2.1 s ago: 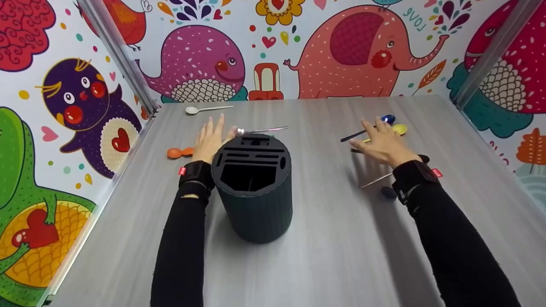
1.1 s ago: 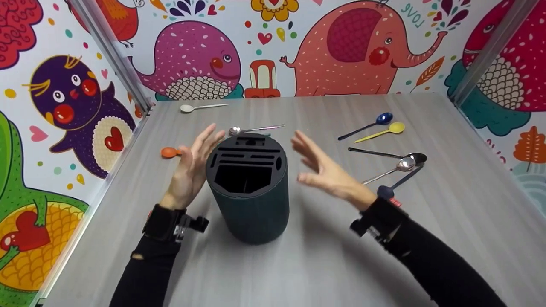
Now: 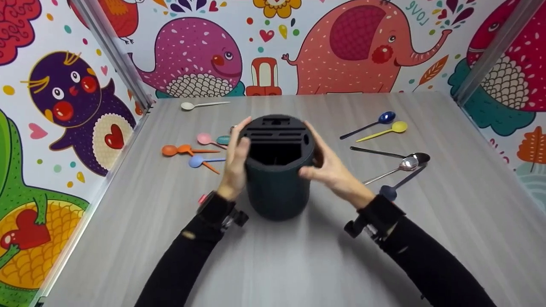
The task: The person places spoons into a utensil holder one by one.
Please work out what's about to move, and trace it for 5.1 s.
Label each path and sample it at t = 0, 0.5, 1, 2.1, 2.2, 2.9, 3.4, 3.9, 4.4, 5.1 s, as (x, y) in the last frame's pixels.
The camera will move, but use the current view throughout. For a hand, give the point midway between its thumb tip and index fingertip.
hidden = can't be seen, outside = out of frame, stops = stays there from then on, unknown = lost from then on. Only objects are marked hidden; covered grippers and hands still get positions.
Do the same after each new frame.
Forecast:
dark green utensil holder: (277, 167) (308, 137) (312, 132) stops
light blue plastic spoon: (212, 160) (212, 160) (212, 160) (212, 160) (212, 160) (212, 160) (212, 160) (219, 158) (225, 149) (226, 141)
left hand: (249, 131) (284, 105) (288, 101) (288, 101) (289, 101) (282, 101) (212, 125) (208, 161) (211, 154) (215, 130)
right hand: (304, 148) (335, 120) (338, 115) (340, 101) (341, 101) (335, 96) stops

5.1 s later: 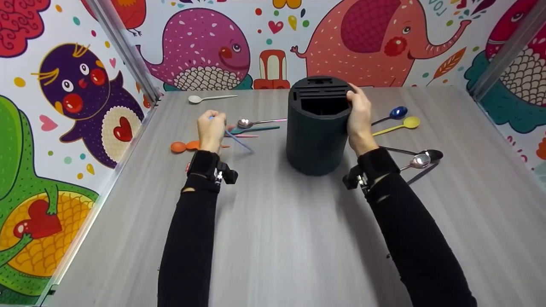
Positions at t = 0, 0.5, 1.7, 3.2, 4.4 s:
light blue plastic spoon: (233, 137) (233, 142) (246, 141) hidden hidden
left hand: (222, 124) (233, 116) (240, 92) (316, 73) (313, 94)

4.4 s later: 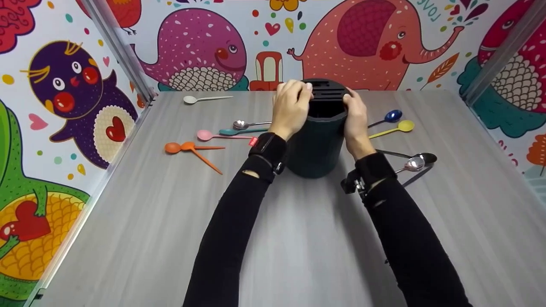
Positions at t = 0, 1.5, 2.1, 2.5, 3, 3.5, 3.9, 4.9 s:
orange plastic spoon: (201, 157) (201, 157) (208, 161) (209, 162) (203, 183) hidden hidden (263, 138)
left hand: (310, 96) (193, 118) (194, 142) (196, 156) (196, 150) (204, 140) (210, 121) (251, 87)

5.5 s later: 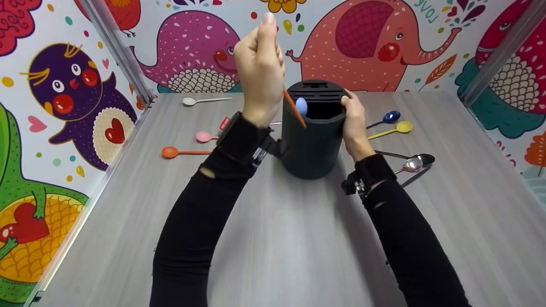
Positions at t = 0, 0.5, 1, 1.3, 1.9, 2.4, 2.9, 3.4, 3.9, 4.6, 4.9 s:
orange plastic spoon: (288, 97) (301, 95) hidden hidden hidden hidden hidden hidden (311, 110) stops
left hand: (272, 47) (291, 45) (310, 76) (321, 93) (325, 94) (327, 97) (329, 99) (325, 101) (290, 69) (186, 72) (171, 103)

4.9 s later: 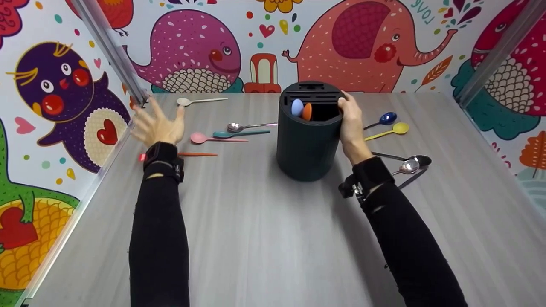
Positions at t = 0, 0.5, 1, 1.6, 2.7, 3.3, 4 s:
orange plastic spoon: (189, 154) (189, 154) (191, 165) hidden (232, 153) (263, 106) (287, 98)
left hand: (165, 104) (172, 140) (177, 157) (195, 146) (255, 108) (262, 60) (291, 61)

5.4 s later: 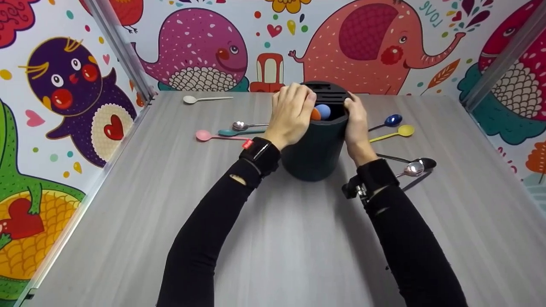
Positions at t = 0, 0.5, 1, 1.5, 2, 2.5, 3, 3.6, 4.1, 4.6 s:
pink plastic spoon: (222, 137) (222, 137) (222, 137) (222, 137) (222, 137) (229, 134) (232, 140) (227, 139) (225, 133) (229, 155)
left hand: (313, 101) (310, 100) (282, 85) (234, 79) (199, 104) (206, 135) (212, 145) (208, 132) (210, 119) (215, 102)

